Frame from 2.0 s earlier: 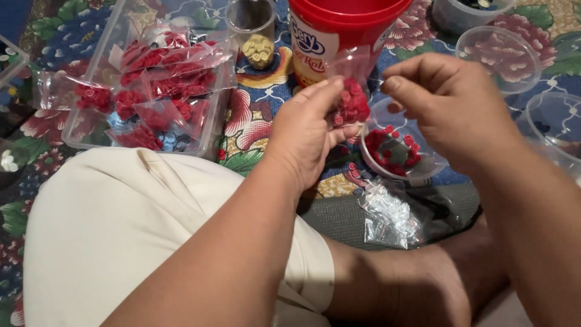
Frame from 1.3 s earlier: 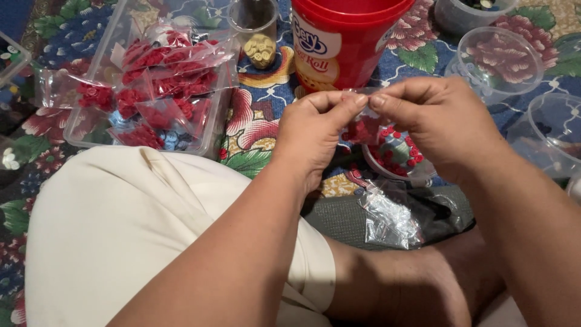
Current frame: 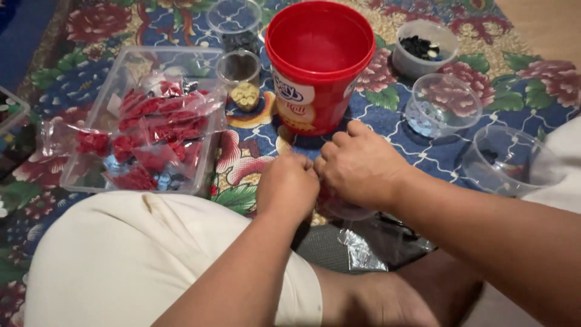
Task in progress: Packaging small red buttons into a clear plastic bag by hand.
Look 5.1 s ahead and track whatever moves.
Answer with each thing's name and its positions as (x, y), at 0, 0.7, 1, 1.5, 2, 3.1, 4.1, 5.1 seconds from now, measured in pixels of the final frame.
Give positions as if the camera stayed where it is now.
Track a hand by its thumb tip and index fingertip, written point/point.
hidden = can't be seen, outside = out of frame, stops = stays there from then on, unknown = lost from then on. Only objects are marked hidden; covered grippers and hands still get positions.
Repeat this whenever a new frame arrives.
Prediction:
small clear bag filled with red buttons: (321, 186) (306, 181) (289, 183) (290, 179) (292, 189) (283, 170) stops
left hand: (308, 173)/(314, 176) (283, 151)/(288, 152) (245, 137)/(244, 130) (201, 101)/(125, 82) (290, 144)/(287, 136) (321, 206)/(323, 213) (321, 173)/(336, 161) (338, 178)/(340, 175)
right hand: (323, 166)/(332, 166) (316, 159)/(324, 153) (322, 157)/(329, 153) (326, 157)/(335, 150) (321, 170)/(331, 166) (357, 196)/(352, 185) (337, 161)/(332, 168) (342, 168)/(338, 158)

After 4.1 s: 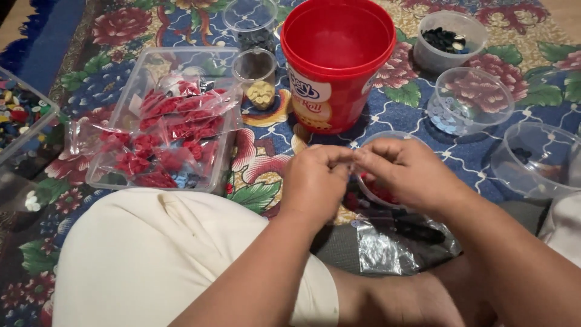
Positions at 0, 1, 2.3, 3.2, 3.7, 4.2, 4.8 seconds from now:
left hand: (342, 170)/(358, 158) (361, 176)/(362, 172) (352, 183)/(348, 167) (362, 182)/(358, 172) (362, 180)/(358, 170) (362, 189)/(358, 176) (351, 182)/(343, 166)
right hand: (359, 157)/(353, 165) (365, 165)/(360, 154) (386, 181)/(384, 174) (367, 169)/(361, 166) (359, 168)/(355, 163) (361, 179)/(353, 175) (348, 169)/(341, 166)

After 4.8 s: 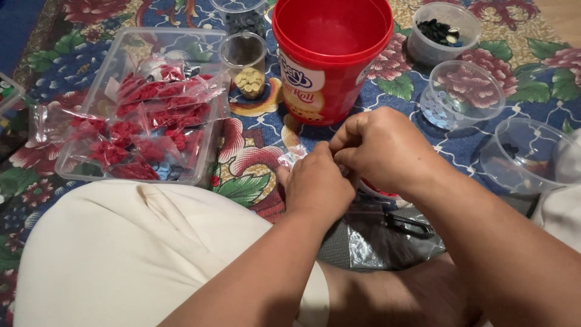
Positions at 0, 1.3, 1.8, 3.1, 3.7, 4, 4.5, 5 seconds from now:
small clear plastic bag: (341, 168) (343, 163) (346, 166) (352, 164) (360, 163) (364, 163) (371, 162) (372, 159)
left hand: (342, 177)/(334, 160) (355, 170)/(345, 163) (360, 177)/(350, 165) (347, 172)/(345, 152) (355, 158)/(352, 153) (367, 172)/(364, 153) (364, 166)/(362, 147) (370, 172)/(370, 133)
right hand: (339, 164)/(331, 160) (404, 154)/(393, 144) (364, 187)/(365, 180) (361, 161)/(353, 152) (372, 165)/(365, 157) (375, 163)/(370, 162) (372, 153)/(374, 148) (381, 155)/(382, 146)

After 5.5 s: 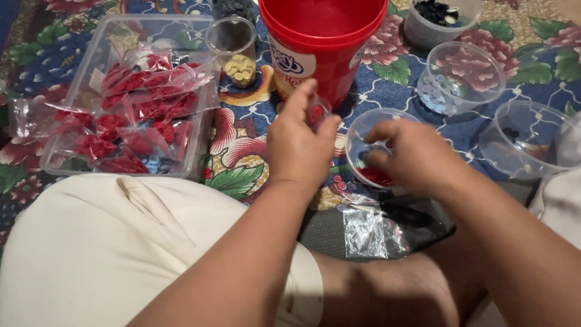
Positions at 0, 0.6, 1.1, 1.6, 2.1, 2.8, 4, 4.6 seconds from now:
small clear plastic bag: (317, 114) (340, 145) (342, 141) (365, 151) (362, 151) (317, 117) (355, 148) (356, 153)
left hand: (336, 125)/(313, 83) (355, 160)/(336, 125) (358, 154)/(341, 112) (360, 163)/(363, 105) (364, 163)/(356, 101) (312, 104)/(316, 94) (372, 163)/(358, 136) (369, 166)/(361, 140)
right hand: (374, 161)/(369, 145) (376, 179)/(374, 179) (386, 163)/(379, 158) (370, 143)/(369, 142) (365, 144)/(362, 137) (384, 162)/(381, 146) (367, 139)/(366, 140) (361, 142)/(364, 143)

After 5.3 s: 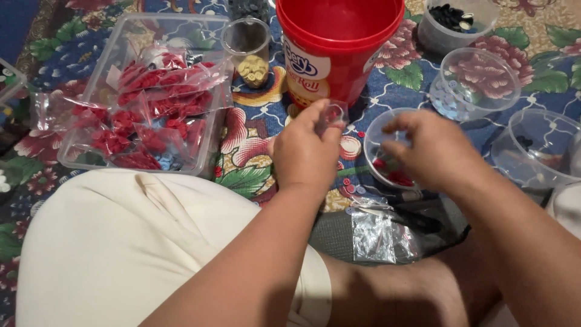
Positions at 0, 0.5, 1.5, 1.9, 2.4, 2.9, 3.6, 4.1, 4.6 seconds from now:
small clear plastic bag: (332, 119) (336, 127) (361, 138) (362, 139) (363, 138) (341, 124) (353, 134) (355, 137) (357, 137)
pinch of small red buttons: hidden hidden (396, 111) (384, 116) (374, 119) hidden hidden hidden hidden
left hand: (338, 127)/(327, 104) (345, 135)/(329, 114) (362, 148)/(352, 126) (371, 147)/(355, 124) (368, 149)/(356, 125) (345, 135)/(334, 110) (355, 145)/(345, 118) (358, 147)/(346, 125) (360, 147)/(350, 127)
right hand: (389, 151)/(388, 133) (392, 179)/(386, 175) (399, 111)/(408, 105) (392, 117)/(387, 108) (383, 114)/(376, 108) (370, 169)/(368, 163) (396, 179)/(386, 178) (388, 124)/(388, 119) (376, 121)/(366, 116)

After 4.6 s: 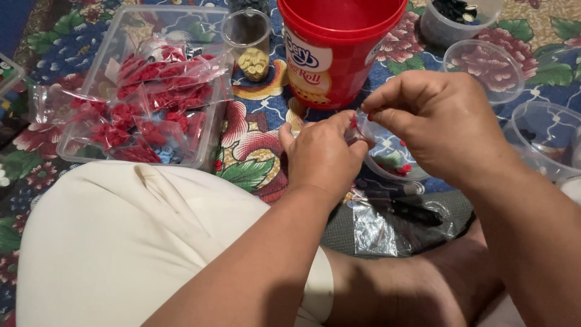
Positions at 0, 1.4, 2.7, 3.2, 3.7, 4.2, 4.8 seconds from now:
small clear plastic bag: (360, 132) (359, 131) (359, 131) (367, 139) (345, 107) (352, 121) (360, 125)
left hand: (363, 142)/(353, 121) (361, 142)/(353, 118) (359, 145)/(350, 121) (364, 150)/(365, 133) (341, 103)/(332, 83) (349, 132)/(343, 111) (354, 139)/(353, 114)
right hand: (379, 115)/(369, 110) (381, 125)/(378, 120) (395, 130)/(397, 128) (384, 138)/(374, 134) (395, 175)/(400, 168) (390, 165)/(396, 163) (381, 106)/(381, 106)

